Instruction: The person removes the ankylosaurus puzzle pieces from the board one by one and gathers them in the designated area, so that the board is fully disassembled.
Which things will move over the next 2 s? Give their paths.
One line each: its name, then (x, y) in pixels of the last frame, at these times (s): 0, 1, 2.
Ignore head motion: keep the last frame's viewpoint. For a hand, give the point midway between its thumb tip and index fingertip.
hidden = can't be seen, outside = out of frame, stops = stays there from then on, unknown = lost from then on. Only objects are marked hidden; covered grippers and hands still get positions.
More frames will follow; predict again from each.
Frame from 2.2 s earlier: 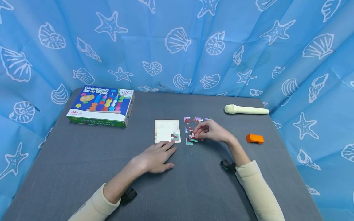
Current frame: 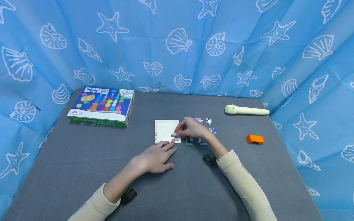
teal and red puzzle corner piece: (175, 136) (175, 136) (183, 134)
right hand: (179, 135) (178, 135) (187, 132)

